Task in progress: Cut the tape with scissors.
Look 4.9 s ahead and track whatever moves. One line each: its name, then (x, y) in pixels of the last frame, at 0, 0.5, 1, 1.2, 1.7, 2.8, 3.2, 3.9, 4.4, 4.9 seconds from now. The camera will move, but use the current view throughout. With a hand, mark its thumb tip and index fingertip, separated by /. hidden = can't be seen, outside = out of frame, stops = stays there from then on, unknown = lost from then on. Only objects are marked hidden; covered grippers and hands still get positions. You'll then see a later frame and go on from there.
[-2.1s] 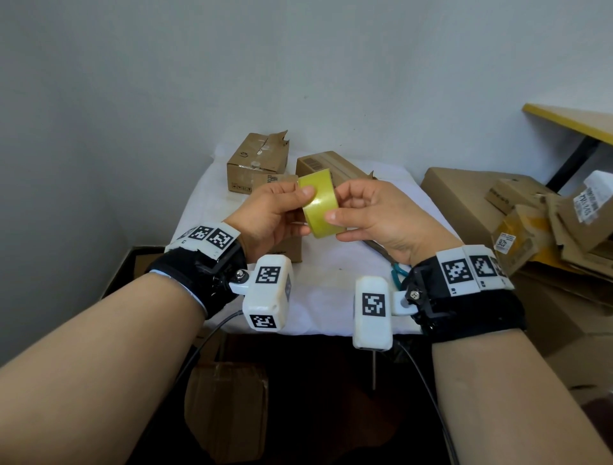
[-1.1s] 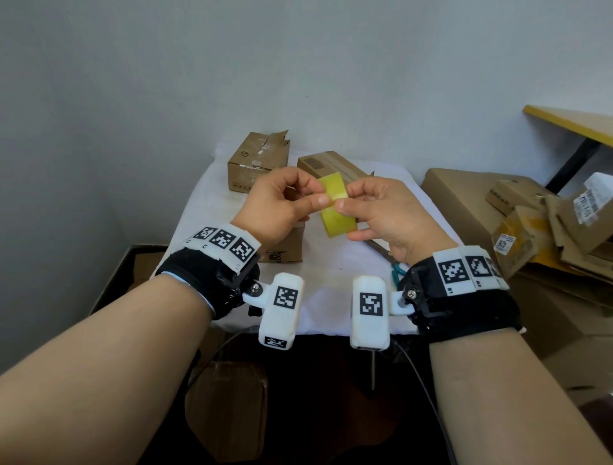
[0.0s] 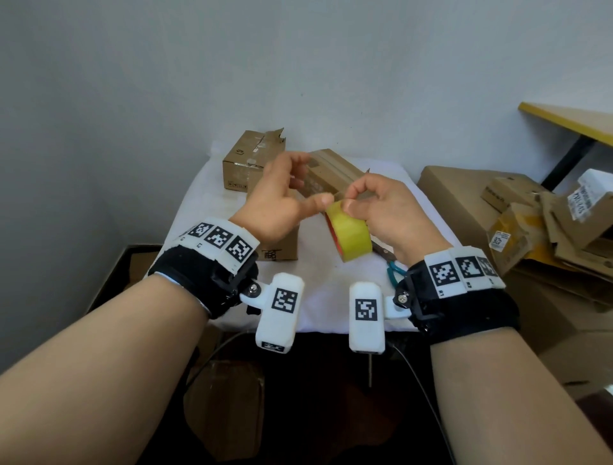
yellowish tape roll: (348, 231) (336, 239) (348, 255) (336, 247) (329, 244) (332, 242) (336, 247) stops
teal-handled scissors: (391, 263) (391, 263) (396, 261) (396, 258) (406, 243) (409, 244) (410, 240) (399, 240) (399, 240) (415, 254)
left hand: (332, 194)/(313, 159) (336, 212)/(331, 211) (346, 225)/(343, 225) (328, 216)/(321, 217) (326, 212)/(324, 212) (323, 207)/(326, 209) (330, 232)/(335, 215) (333, 241)/(339, 218) (331, 239)/(338, 216) (328, 240)/(327, 216)
right hand: (342, 204)/(345, 203) (372, 201)/(364, 188) (406, 274)/(412, 260) (407, 267)/(415, 259) (389, 255)/(416, 266) (385, 268)/(411, 250) (387, 272)/(412, 239) (372, 270)/(402, 240) (378, 273)/(405, 241) (406, 273)/(431, 254)

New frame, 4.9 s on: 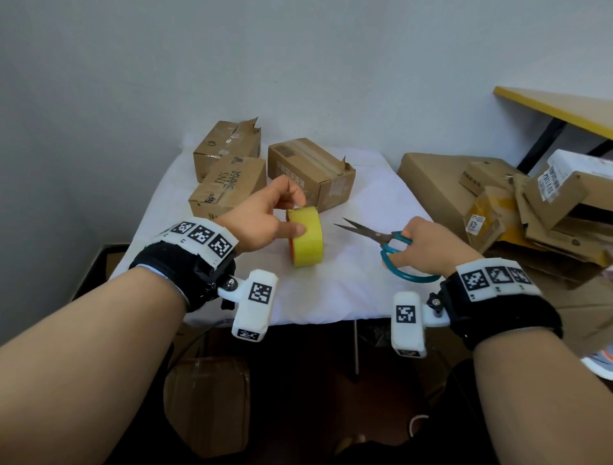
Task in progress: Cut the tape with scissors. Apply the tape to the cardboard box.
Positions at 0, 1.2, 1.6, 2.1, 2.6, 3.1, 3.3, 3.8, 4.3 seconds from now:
yellowish tape roll: (306, 237) (307, 238) (312, 238) (313, 236) (317, 237) (352, 213) (355, 222) (319, 219) (319, 219)
teal-handled scissors: (386, 240) (358, 262) stops
cut piece of clear tape: (292, 199) (282, 177) (297, 187) (297, 180) (297, 181) (271, 163) (272, 155) (214, 157) (201, 188)
left hand: (302, 230)/(300, 206) (283, 182)/(287, 182) (317, 231)/(309, 186) (316, 228)/(310, 179) (316, 227)/(308, 176) (291, 191)/(278, 158) (277, 190)/(272, 148) (157, 117)/(206, 165) (151, 144)/(199, 199)
right hand: (383, 260)/(407, 240) (320, 220)/(323, 219) (324, 215)/(324, 219) (325, 208)/(316, 189) (330, 218)/(329, 207) (361, 207)/(363, 179) (369, 221)/(362, 193) (290, 184)/(295, 174) (217, 174)/(220, 184)

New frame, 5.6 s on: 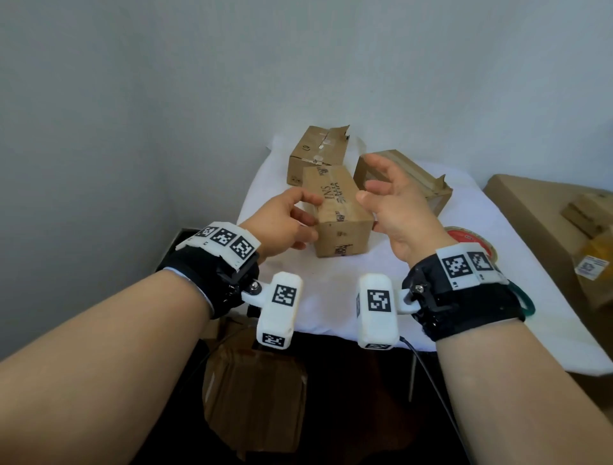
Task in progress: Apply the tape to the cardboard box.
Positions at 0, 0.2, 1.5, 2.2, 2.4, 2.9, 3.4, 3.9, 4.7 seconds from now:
small cardboard box printed INS BAHA: (337, 211) (339, 214) (351, 209) (364, 218) (364, 218) (364, 218) (355, 212) stops
cut piece of clear tape: (358, 153) (364, 157) (398, 188) (390, 204) (394, 207) (393, 211) (383, 218) (367, 226) (369, 223)
left hand: (314, 234)/(322, 201) (334, 240)/(326, 209) (369, 231)/(350, 201) (376, 201)/(376, 204) (378, 207)/(381, 209) (366, 203)/(372, 196) (352, 236)/(372, 202) (340, 242)/(365, 205) (360, 214)/(367, 205)
right hand: (356, 192)/(363, 154) (363, 200)/(369, 160) (404, 201)/(405, 187) (405, 220)/(399, 212) (406, 220)/(403, 215) (412, 209)/(414, 211) (394, 214)/(398, 220) (375, 221)/(378, 226) (375, 221)/(379, 226)

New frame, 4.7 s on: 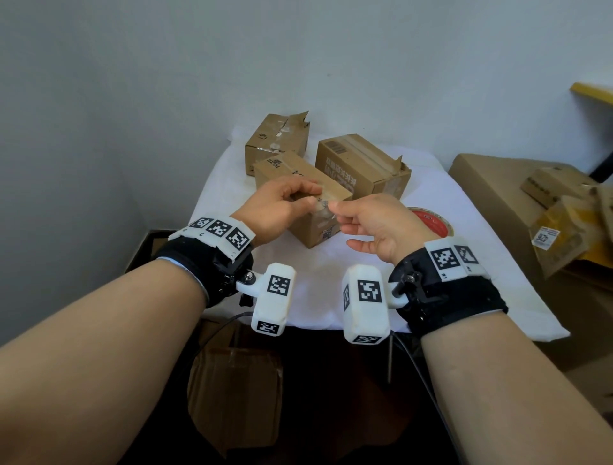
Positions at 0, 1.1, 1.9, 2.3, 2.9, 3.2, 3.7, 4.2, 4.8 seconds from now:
left hand: (313, 200)/(320, 190) (318, 195)/(320, 188) (314, 201)/(320, 188) (307, 200)/(320, 188) (302, 199)/(318, 186) (302, 202)/(316, 180) (305, 193)/(314, 181) (331, 202)/(319, 184) (291, 226)/(303, 170)
right hand: (328, 206)/(334, 211) (326, 206)/(332, 210) (334, 203)/(338, 211) (342, 202)/(343, 209) (309, 190)/(341, 184) (313, 197)/(341, 180) (341, 183)/(351, 176) (329, 189)/(338, 181) (347, 181)/(343, 178)

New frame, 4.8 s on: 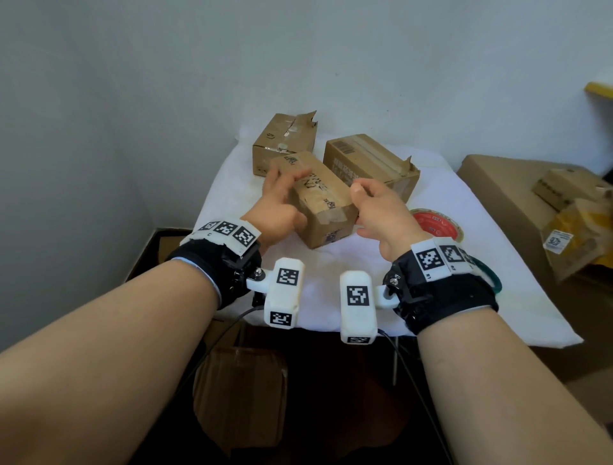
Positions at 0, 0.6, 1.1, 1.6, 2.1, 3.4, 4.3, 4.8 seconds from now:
small cardboard box printed INS BAHA: (316, 197) (323, 195) (333, 187) (336, 201) (336, 204) stops
cut piece of clear tape: (331, 216) (323, 172) hidden hidden hidden hidden hidden hidden
left hand: (299, 227)/(311, 171) (307, 186)/(313, 150) (328, 159)/(326, 144) (321, 147)/(322, 145) (333, 169)/(328, 134) (331, 167)/(329, 139) (334, 176)/(342, 132) (336, 176)/(344, 151)
right hand: (355, 181)/(351, 178) (340, 187)/(339, 168) (360, 154)/(357, 154) (364, 133)/(368, 155) (357, 144)/(340, 116) (356, 146)/(331, 126) (368, 144)/(343, 126) (367, 143)/(345, 124)

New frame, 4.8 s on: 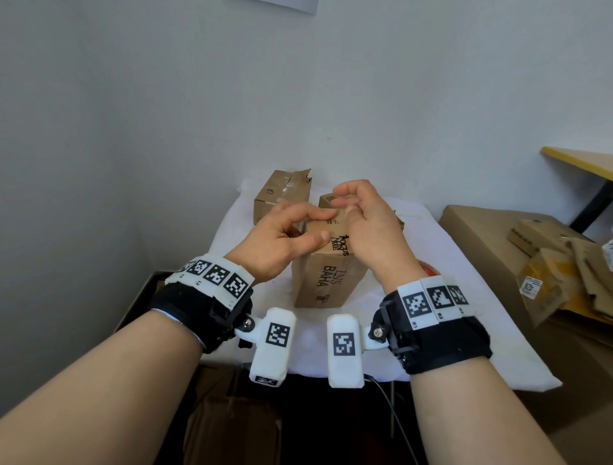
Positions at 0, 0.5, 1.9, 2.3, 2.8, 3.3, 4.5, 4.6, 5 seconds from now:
left hand: (329, 235)/(335, 213) (330, 237)/(309, 187) (305, 228)/(317, 208) (306, 210)/(316, 213) (309, 227)/(318, 210) (314, 234)/(319, 211) (332, 272)/(326, 230) (331, 274)/(326, 232) (333, 286)/(325, 231)
right hand: (354, 206)/(336, 190) (328, 195)/(333, 193) (333, 208)/(328, 199) (316, 212)/(326, 202) (328, 211)/(329, 203) (329, 214)/(329, 200) (362, 203)/(348, 215) (361, 204)/(347, 217) (359, 209)/(346, 215)

